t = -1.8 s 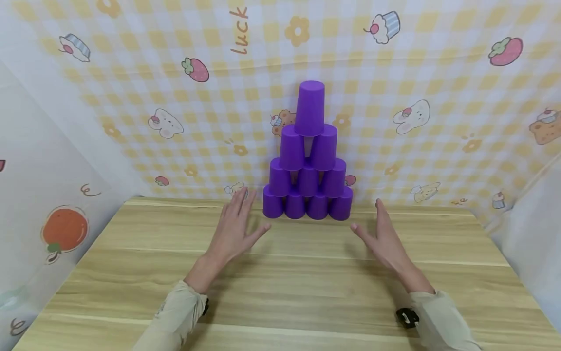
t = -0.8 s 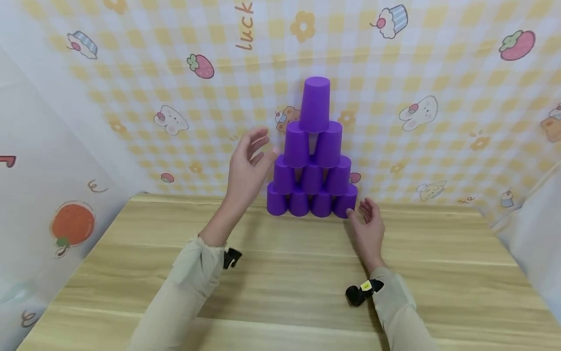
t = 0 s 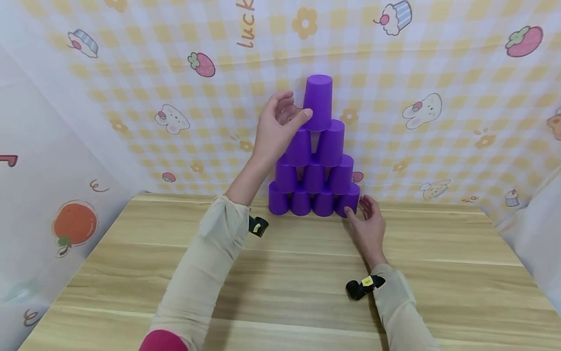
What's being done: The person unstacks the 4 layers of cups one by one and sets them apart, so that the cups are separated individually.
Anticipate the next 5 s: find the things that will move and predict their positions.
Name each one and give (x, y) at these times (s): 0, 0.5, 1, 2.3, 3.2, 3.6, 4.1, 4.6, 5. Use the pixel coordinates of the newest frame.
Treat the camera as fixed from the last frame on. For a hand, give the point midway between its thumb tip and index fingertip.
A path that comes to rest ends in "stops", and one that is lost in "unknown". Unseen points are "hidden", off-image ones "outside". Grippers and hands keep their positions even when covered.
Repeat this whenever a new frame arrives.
purple cup: (318, 101) (318, 101) (319, 100) (242, 102) (223, 162) (228, 182) (233, 191) (236, 194) (237, 193)
left hand: (297, 99) (312, 91) (314, 91) (233, 93) (214, 158) (219, 179) (224, 189) (228, 193) (229, 190)

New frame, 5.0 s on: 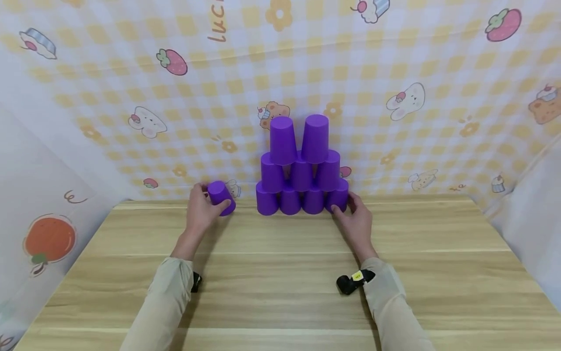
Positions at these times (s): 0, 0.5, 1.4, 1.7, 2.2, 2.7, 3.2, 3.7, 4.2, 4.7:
purple cup: (283, 139) (283, 139) (283, 139) (283, 139) (283, 139) (283, 139) (281, 139) (264, 142) (246, 144) (220, 147)
left hand: (214, 193) (220, 168) (263, 135) (267, 134) (274, 135) (277, 135) (275, 135) (261, 139) (242, 141) (216, 144)

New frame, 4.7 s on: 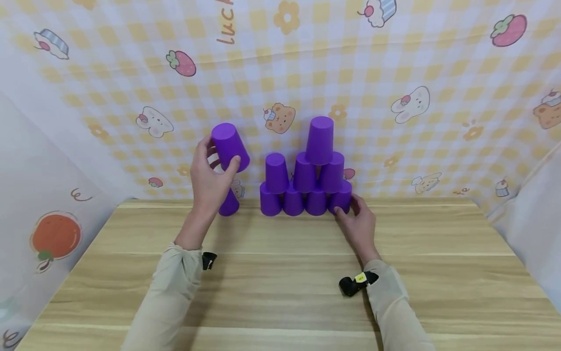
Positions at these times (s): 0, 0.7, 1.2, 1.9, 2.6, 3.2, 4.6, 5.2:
purple cup: (230, 147) (191, 163) (189, 177) (197, 192) (200, 198) stops
left hand: (223, 144) (183, 159) (181, 173) (188, 191) (190, 198) (187, 195) (261, 154) (302, 156)

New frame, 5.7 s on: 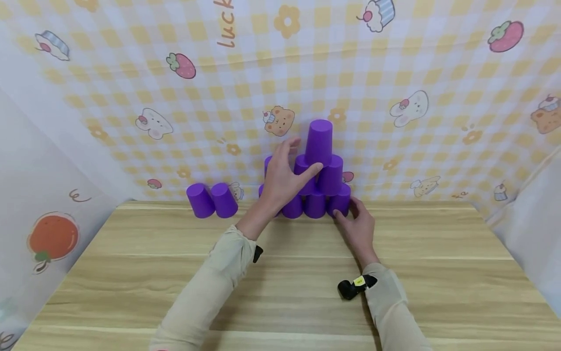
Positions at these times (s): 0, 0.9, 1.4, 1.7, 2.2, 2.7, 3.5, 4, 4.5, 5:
purple cup: (319, 142) (319, 142) (319, 141) (320, 141) (318, 139) (303, 134) (268, 132) (245, 135) (202, 145) (175, 160)
left hand: (308, 151) (314, 138) (313, 138) (315, 138) (315, 136) (299, 131) (262, 130) (237, 134) (195, 141) (165, 157)

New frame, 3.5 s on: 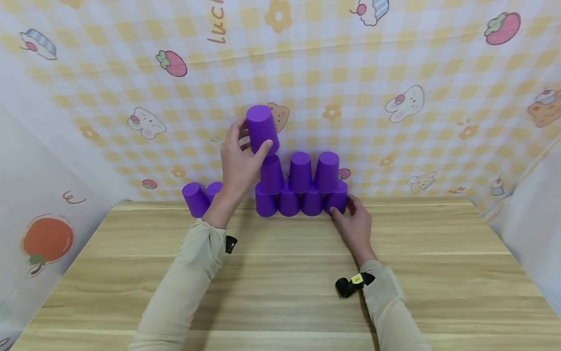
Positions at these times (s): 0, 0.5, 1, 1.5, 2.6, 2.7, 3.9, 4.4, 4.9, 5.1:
purple cup: (262, 130) (237, 133) (193, 144) (166, 160) (164, 194) (166, 194) (176, 199) (176, 200) (181, 202) (181, 202)
left hand: (256, 128) (231, 132) (187, 141) (158, 157) (154, 193) (155, 194) (164, 200) (160, 198) (152, 170) (175, 166)

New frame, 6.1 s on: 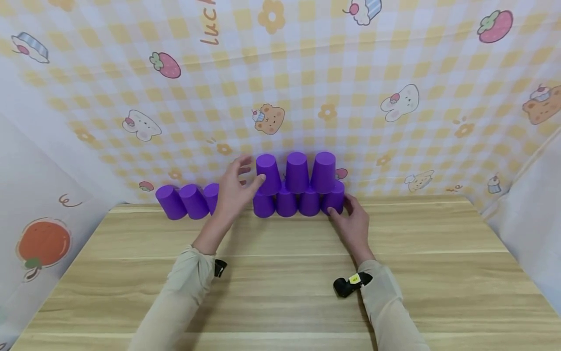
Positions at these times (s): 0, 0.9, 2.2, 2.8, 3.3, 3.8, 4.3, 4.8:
purple cup: (268, 174) (265, 174) (240, 180) (226, 191) (218, 204) (199, 216) (180, 219) (167, 222)
left hand: (253, 165) (262, 166) (233, 174) (219, 185) (210, 198) (190, 213) (171, 215) (155, 216)

